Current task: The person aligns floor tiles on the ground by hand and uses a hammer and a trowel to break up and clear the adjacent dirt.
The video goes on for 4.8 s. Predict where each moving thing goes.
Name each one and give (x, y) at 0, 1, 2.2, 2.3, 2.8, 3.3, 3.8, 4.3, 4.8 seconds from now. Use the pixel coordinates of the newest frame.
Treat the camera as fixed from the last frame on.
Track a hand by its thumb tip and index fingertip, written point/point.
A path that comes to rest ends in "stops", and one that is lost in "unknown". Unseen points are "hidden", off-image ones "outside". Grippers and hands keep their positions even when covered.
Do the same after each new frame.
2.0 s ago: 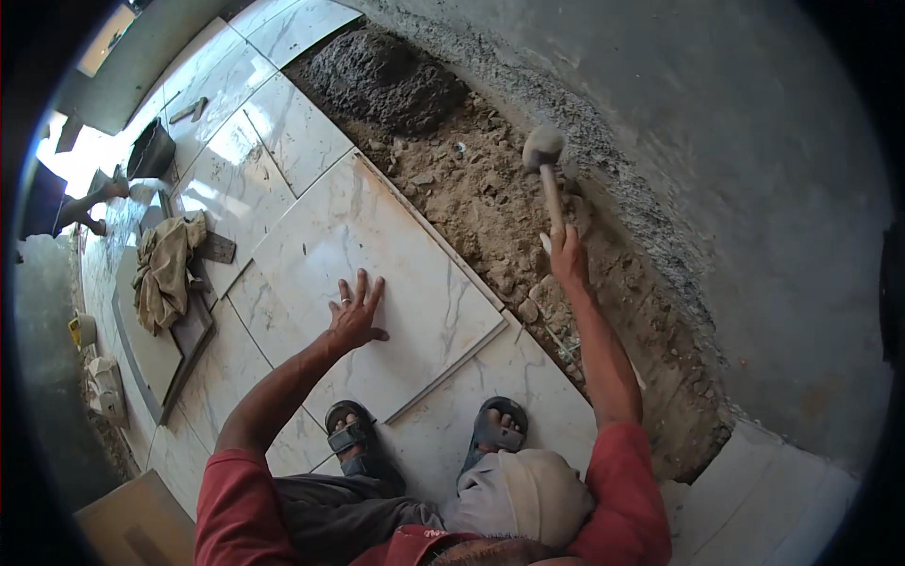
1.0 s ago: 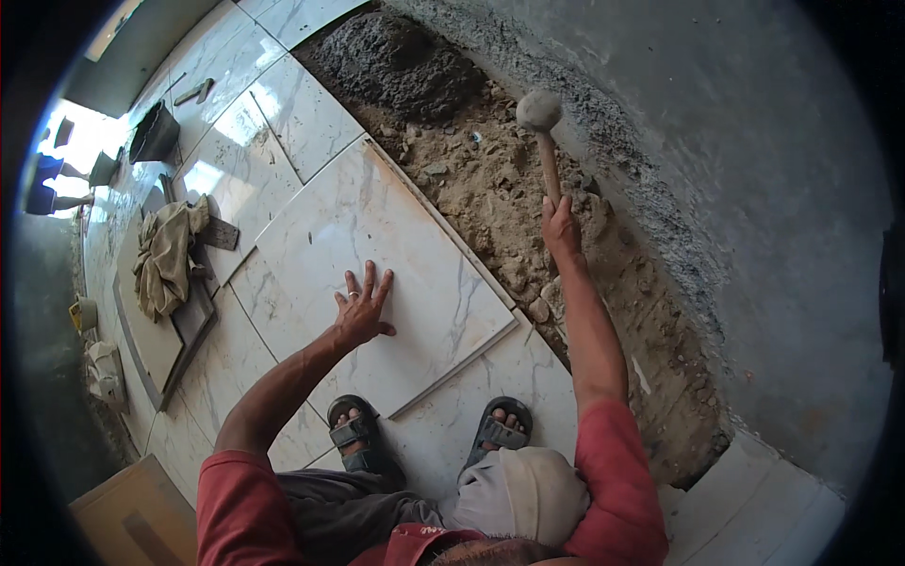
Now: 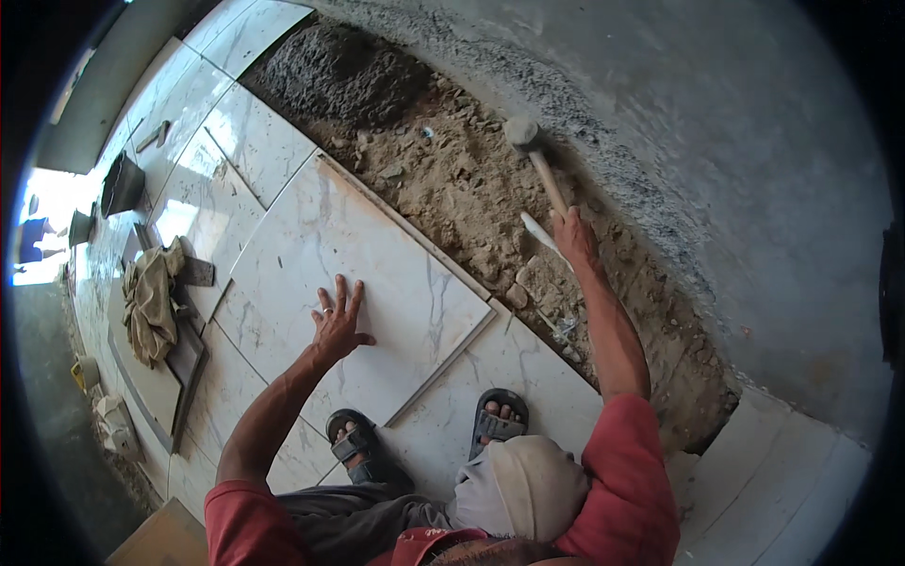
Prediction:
rubber mallet with wooden handle: (536, 156) (562, 194) (477, 92) (454, 85) (480, 115) (451, 179) (417, 161) (520, 199) (524, 240)
right hand: (554, 217)/(569, 217) (573, 254)/(582, 259) (496, 140)/(512, 146) (470, 133)/(486, 136) (494, 191)/(506, 192) (486, 229)/(497, 233) (447, 205)/(465, 212) (525, 261)/(531, 265) (550, 290)/(558, 307)

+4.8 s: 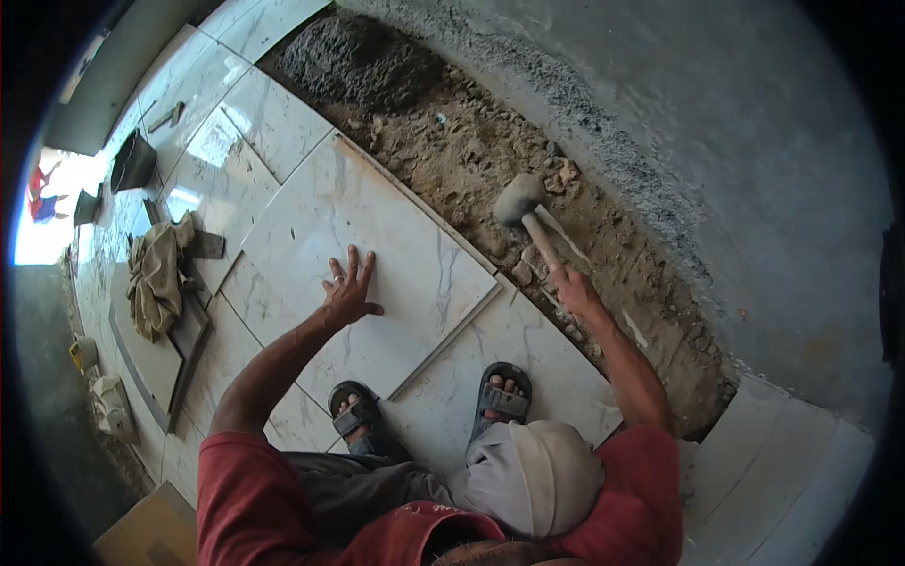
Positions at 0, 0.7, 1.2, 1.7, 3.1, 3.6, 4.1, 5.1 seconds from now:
rubber mallet with wooden handle: (529, 219) (503, 217) (540, 225) (532, 185) (594, 233) (614, 260) (587, 269) (597, 293)
right hand: (553, 267)/(561, 286) (537, 260)/(548, 265) (564, 269)/(560, 294) (546, 245)/(549, 259) (587, 300)/(586, 310) (596, 315)/(599, 315) (588, 321)/(598, 321) (605, 335)/(612, 336)

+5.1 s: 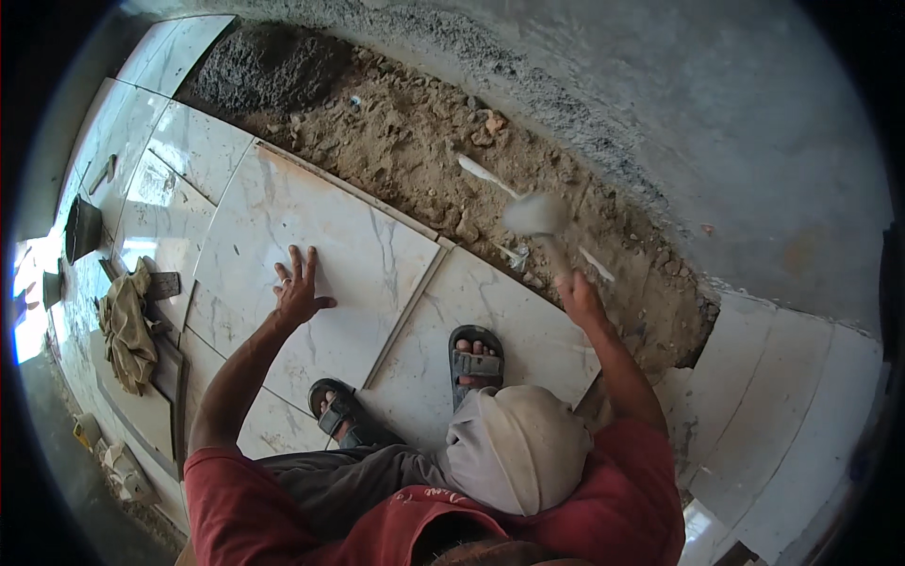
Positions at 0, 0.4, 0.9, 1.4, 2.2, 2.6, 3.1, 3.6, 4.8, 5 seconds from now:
rubber mallet with wooden handle: (544, 236) (585, 253) (575, 284) (596, 290) (632, 314) (631, 314) (645, 327) (571, 296) (512, 218) (498, 238)
right hand: (562, 276)/(571, 275) (579, 288)/(587, 288) (593, 322)/(601, 323) (597, 337)/(601, 347) (612, 353)/(601, 367) (607, 350)/(595, 361) (609, 357)/(599, 370) (563, 343)/(560, 358) (523, 290)/(536, 290) (525, 284)/(537, 278)

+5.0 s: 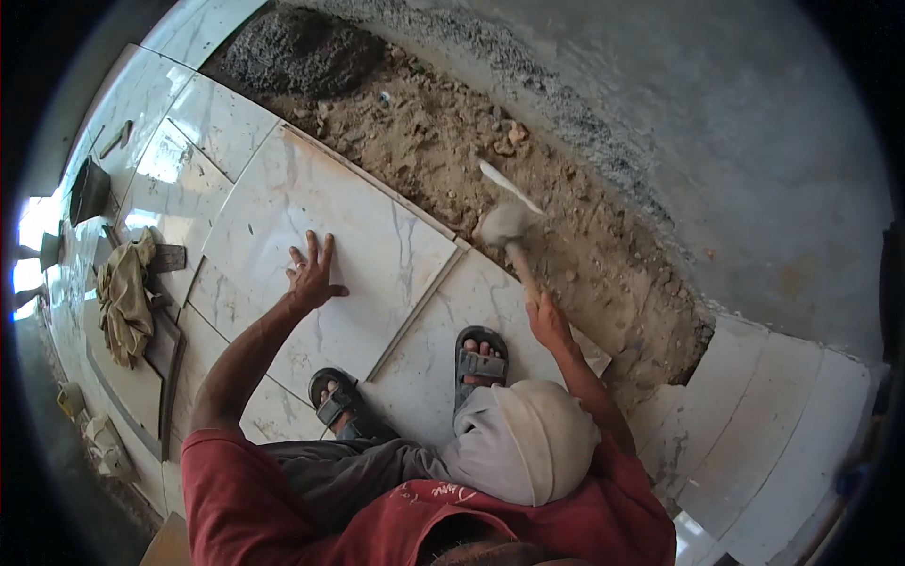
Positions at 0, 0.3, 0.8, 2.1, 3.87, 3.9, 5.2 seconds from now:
rubber mallet with wooden handle: (511, 245) (552, 229) (517, 210) (563, 135) (512, 133) (515, 139) (495, 140)
right hand: (534, 291)/(544, 287) (539, 291)/(546, 295) (529, 266)/(540, 268) (543, 195)/(548, 199) (528, 187)/(539, 195) (532, 188)/(544, 196) (527, 186)/(539, 188)

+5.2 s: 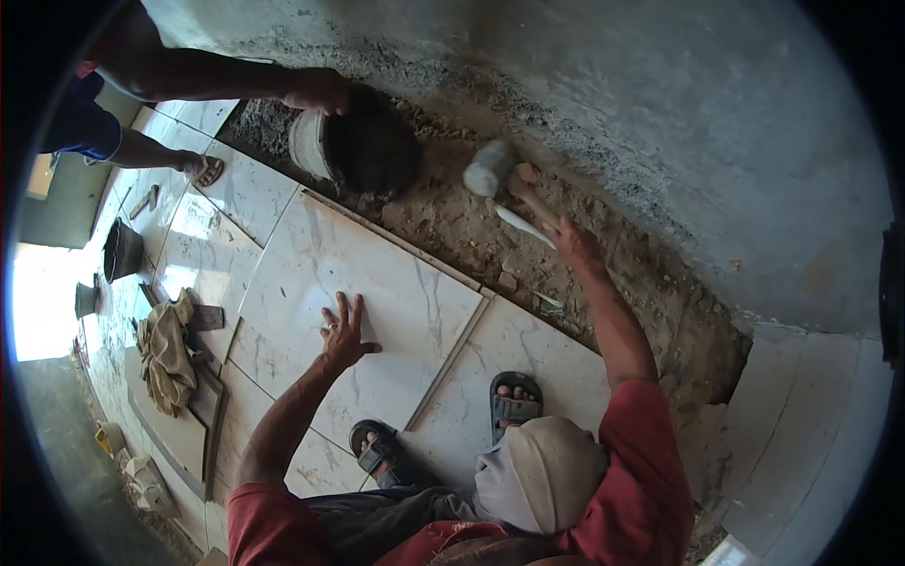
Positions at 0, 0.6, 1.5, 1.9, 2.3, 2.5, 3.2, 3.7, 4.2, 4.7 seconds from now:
rubber mallet with wooden handle: (512, 184) (498, 191) (520, 183) (505, 163) (494, 168) (509, 178) (526, 181) (560, 214) (527, 202) (593, 224)
right hand: (549, 227)/(562, 226) (540, 236)/(554, 234) (557, 217)/(571, 222) (537, 213)/(549, 226) (521, 207)/(534, 216) (531, 213)/(544, 225) (551, 214)/(562, 226) (584, 257)/(596, 271) (562, 249)/(574, 258) (614, 265)/(623, 273)

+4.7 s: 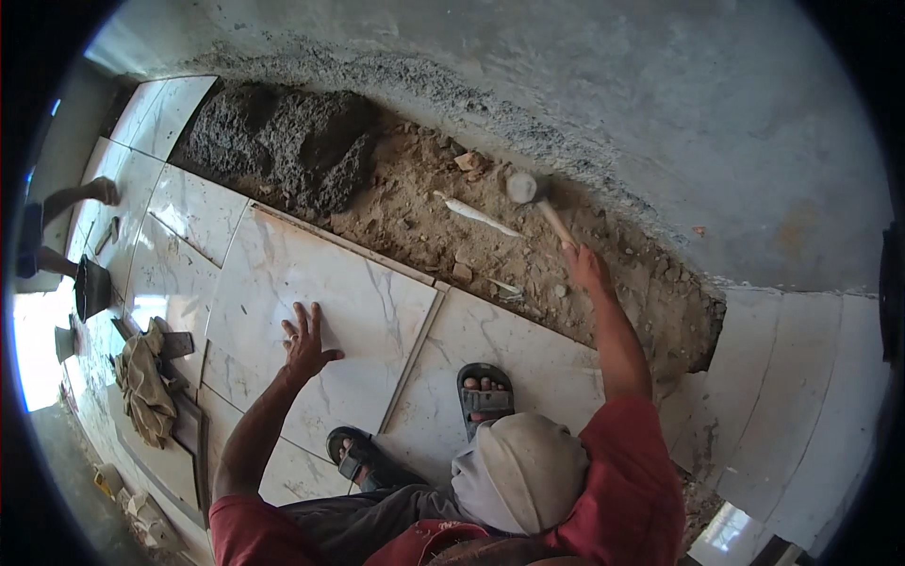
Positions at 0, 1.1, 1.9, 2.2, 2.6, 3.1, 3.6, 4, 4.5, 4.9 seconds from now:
rubber mallet with wooden handle: (542, 204) (557, 216) (573, 225) (592, 234) (602, 245) (643, 271) (663, 283) (728, 317) (733, 317) (713, 305)
left hand: (339, 360)/(315, 305) (333, 361)/(309, 307) (330, 360)/(307, 305) (330, 361)/(308, 308) (327, 362)/(306, 309) (327, 362)/(306, 308) (326, 359)/(307, 306) (316, 361)/(292, 308) (326, 358)/(303, 305) (320, 363)/(295, 308)
right hand: (567, 242)/(578, 250) (579, 258)/(590, 268) (598, 272)/(609, 284) (612, 277)/(622, 292) (623, 290)/(634, 303) (654, 313)/(659, 330) (658, 317)/(654, 339) (689, 324)/(673, 320) (688, 314)/(669, 313) (670, 316)/(653, 317)

